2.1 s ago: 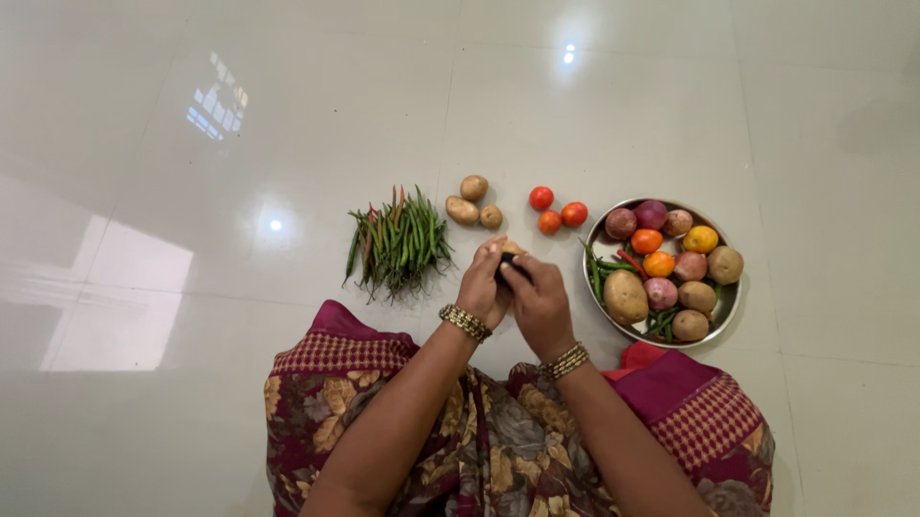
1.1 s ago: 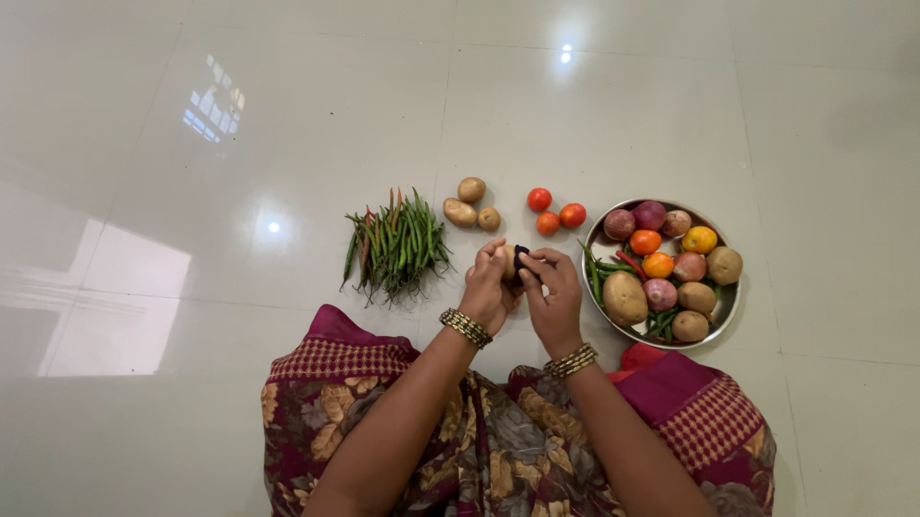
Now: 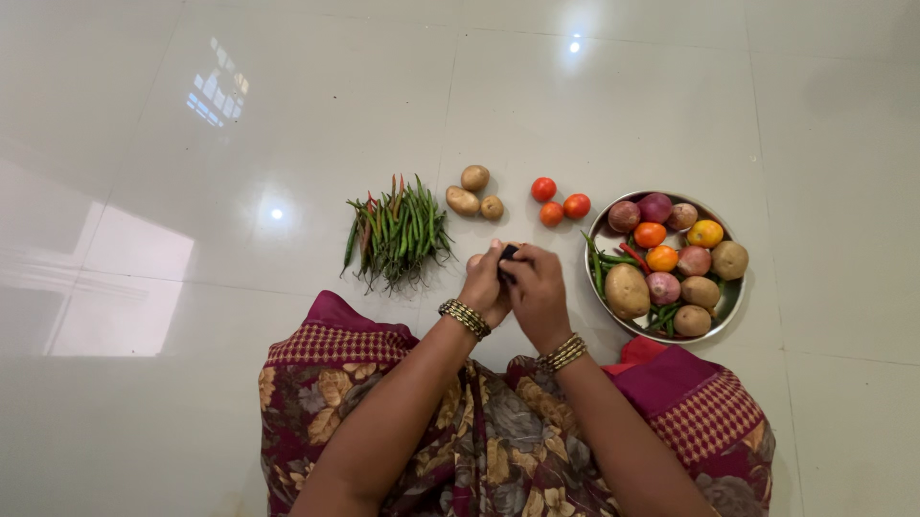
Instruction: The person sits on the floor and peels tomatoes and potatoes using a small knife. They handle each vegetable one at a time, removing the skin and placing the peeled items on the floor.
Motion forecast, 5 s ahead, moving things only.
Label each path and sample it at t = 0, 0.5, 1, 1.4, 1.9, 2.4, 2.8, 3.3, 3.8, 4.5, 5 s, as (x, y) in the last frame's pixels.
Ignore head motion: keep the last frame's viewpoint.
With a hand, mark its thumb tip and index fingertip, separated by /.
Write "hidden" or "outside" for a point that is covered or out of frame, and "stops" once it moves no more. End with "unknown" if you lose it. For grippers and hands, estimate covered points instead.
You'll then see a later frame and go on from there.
small light brown potato: (516, 264) (515, 267) (538, 274) (530, 270) (520, 265) (502, 253) (509, 257) (517, 262) (504, 247) (519, 268) (505, 248)
small black cloth: (507, 258) (524, 251) (547, 247) (514, 250) (530, 250) (514, 259) (514, 255) (531, 250) (509, 259) (526, 256) (508, 258)
left hand: (493, 241)/(520, 249) (507, 244)/(520, 257) (540, 278)/(541, 254) (496, 243)/(514, 234) (514, 258)/(521, 244) (497, 246)/(505, 230) (500, 241)/(515, 235) (517, 258)/(517, 241) (495, 241)/(502, 230) (517, 260)/(521, 245) (492, 242)/(505, 238)
right hand: (509, 276)/(508, 264) (530, 262)/(527, 250) (547, 246)/(543, 238) (510, 270)/(510, 256) (537, 251)/(534, 244) (516, 269)/(519, 255) (521, 265)/(518, 254) (536, 253)/(535, 241) (513, 271)/(511, 261) (534, 257)/(530, 249) (512, 271)/(510, 261)

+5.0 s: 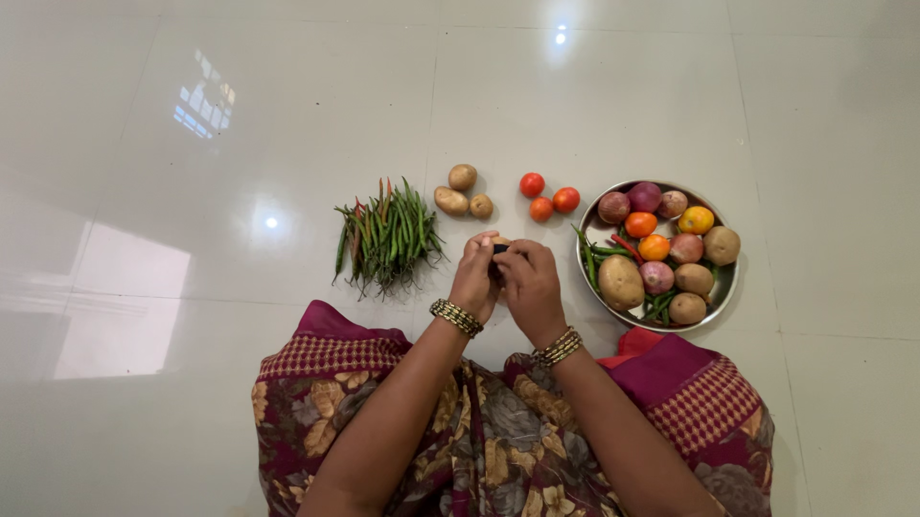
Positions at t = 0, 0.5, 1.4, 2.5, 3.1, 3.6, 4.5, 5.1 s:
small light brown potato: (497, 244) (515, 260) (508, 260) (505, 250) (522, 262) (501, 240) (519, 254) (515, 257)
small black cloth: (499, 254) (525, 245) (518, 249) (503, 262) (531, 249) (503, 248) (535, 242) (511, 243)
left hand: (483, 239)/(497, 233) (514, 256)/(516, 241) (515, 256)/(513, 243) (484, 240)/(503, 236) (510, 248)/(517, 244) (489, 240)/(495, 226) (512, 254)/(515, 233) (500, 242)/(511, 231)
right hand: (504, 266)/(501, 257) (533, 244)/(525, 237) (526, 251)/(521, 242) (509, 282)/(499, 267) (537, 242)/(531, 238) (504, 266)/(503, 256) (535, 244)/(534, 237) (517, 258)/(513, 247)

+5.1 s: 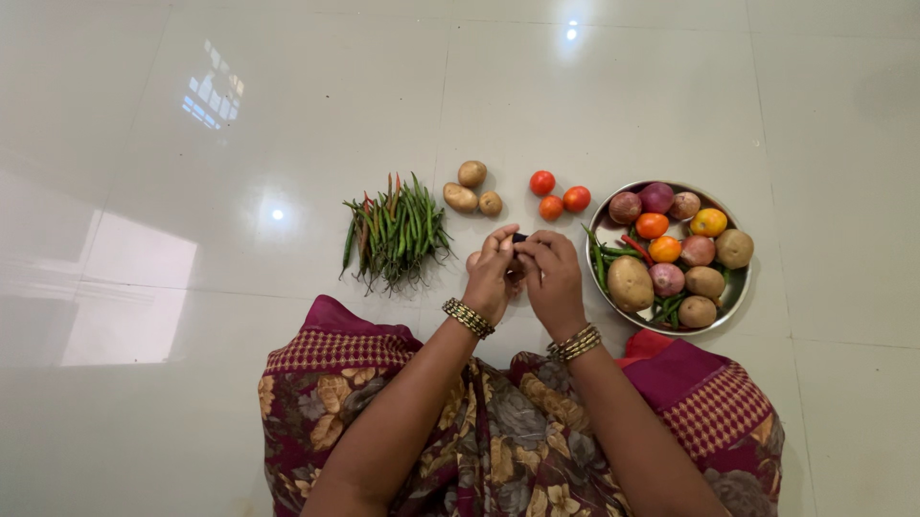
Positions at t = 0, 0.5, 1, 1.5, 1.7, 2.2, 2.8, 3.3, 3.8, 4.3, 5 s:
small light brown potato: (523, 255) (519, 257) (503, 243) (523, 262) (501, 253) (512, 245) (514, 273) (517, 300) (522, 340) (529, 383) (522, 345)
small black cloth: (519, 241) (530, 240) (508, 253) (534, 249) (509, 253) (507, 258) (539, 268) (534, 288) (536, 334) (561, 434) (540, 379)
left hand: (508, 241)/(519, 230) (515, 251)/(519, 236) (494, 239)/(501, 224) (525, 260)/(523, 244) (498, 245)/(508, 236) (500, 239)/(508, 227) (514, 271)/(518, 254) (519, 291)/(530, 274) (501, 319)/(522, 310) (496, 367)/(541, 354) (505, 331)/(529, 323)
right hand: (524, 257)/(521, 246) (534, 248)/(532, 240) (511, 269)/(507, 261) (539, 250)/(533, 243) (513, 268)/(511, 259) (508, 273)/(508, 263) (531, 264)/(532, 257) (528, 283)/(522, 276) (538, 341)/(533, 321) (539, 460)/(519, 448) (540, 402)/(530, 381)

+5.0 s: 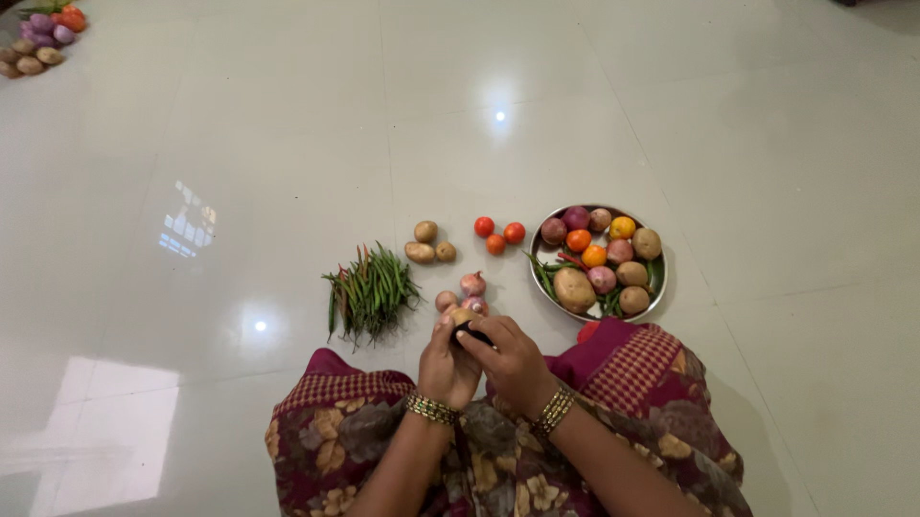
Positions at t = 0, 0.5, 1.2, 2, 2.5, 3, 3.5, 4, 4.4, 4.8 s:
small light brown potato: (461, 320) (446, 261) (449, 252) (470, 262) (455, 254) (466, 270) (452, 257) (463, 274) (442, 262) (449, 265)
small black cloth: (470, 332) (451, 259) (450, 251) (479, 248) (453, 254) (467, 253) (452, 255) stops
left hand: (446, 312)/(463, 303) (439, 255)/(449, 252) (440, 246)/(445, 236) (470, 266)/(464, 245) (439, 246)/(459, 243) (467, 265)/(457, 249) (436, 252)/(452, 247) (462, 264)/(456, 253) (434, 253)/(439, 245) (443, 254)/(462, 254)
right hand: (475, 351)/(461, 333) (457, 271)/(455, 261) (455, 271)/(451, 251) (482, 244)/(476, 241) (457, 265)/(452, 254) (474, 246)/(470, 250) (457, 266)/(451, 257) (470, 247)/(467, 251) (458, 258)/(456, 249) (459, 259)/(452, 250)

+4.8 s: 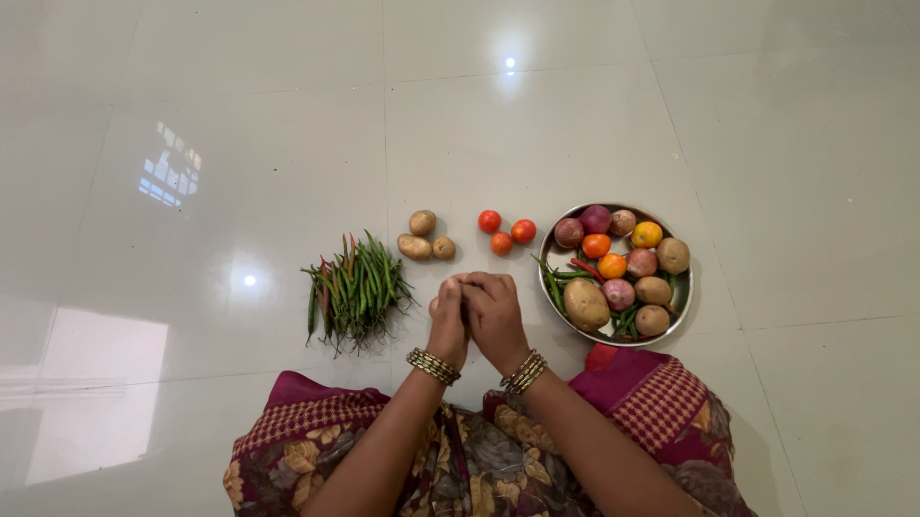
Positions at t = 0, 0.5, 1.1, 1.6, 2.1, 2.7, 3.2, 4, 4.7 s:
small light brown potato: (454, 291) (463, 298) (456, 286) (475, 300) (452, 279) (449, 277) (447, 276) (481, 296) (449, 281)
small black cloth: (467, 284) (470, 277) (461, 298) (475, 276) (461, 287) (462, 281) (461, 283) (480, 272) (449, 294)
left hand: (449, 280)/(471, 278) (457, 288)/(456, 272) (435, 280)/(454, 272) (453, 283)/(481, 284) (418, 269)/(451, 259) (461, 285)/(481, 282) (437, 272)/(444, 263) (480, 289)/(477, 278) (431, 274)/(443, 269)
right hand: (469, 297)/(461, 286) (477, 278)/(471, 273) (457, 313)/(449, 296) (479, 275)/(477, 268) (468, 294)/(466, 284) (471, 282)/(466, 272) (467, 289)/(467, 275) (491, 267)/(482, 267) (454, 305)/(451, 294)

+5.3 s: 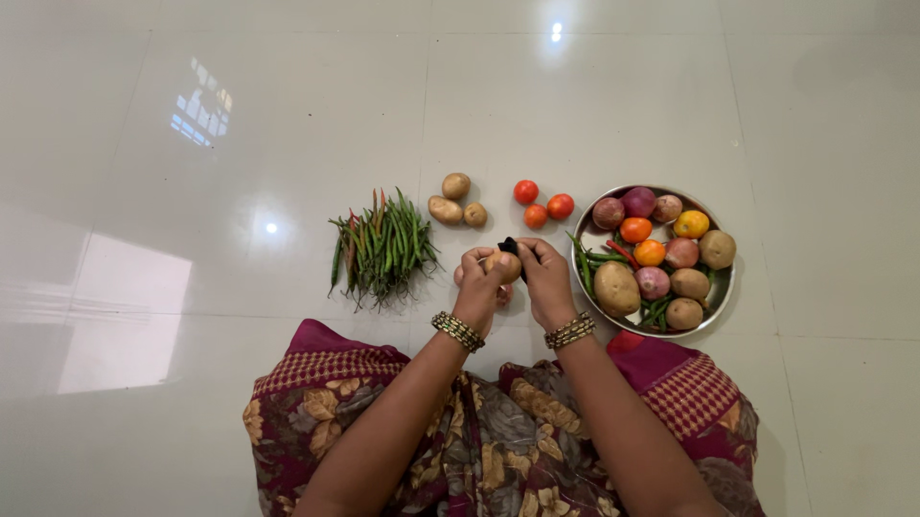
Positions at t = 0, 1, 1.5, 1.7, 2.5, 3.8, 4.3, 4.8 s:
small light brown potato: (503, 267) (506, 269) (484, 248) (484, 250) (499, 271) (505, 266) (483, 254) (504, 270)
small black cloth: (509, 247) (513, 248) (482, 259) (481, 261) (512, 254) (516, 255) (482, 267) (514, 254)
left hand: (501, 256)/(492, 254) (501, 258)/(507, 243) (467, 243)/(478, 233) (465, 241)/(483, 234) (497, 258)/(497, 251) (510, 265)/(507, 247) (465, 244)/(481, 233) (507, 262)/(511, 254)
right hand: (520, 246)/(511, 245) (519, 245)/(513, 241) (486, 276)/(482, 265) (485, 276)/(480, 266) (517, 251)/(511, 248) (523, 248)/(515, 246) (488, 278)/(485, 270) (517, 252)/(514, 247)

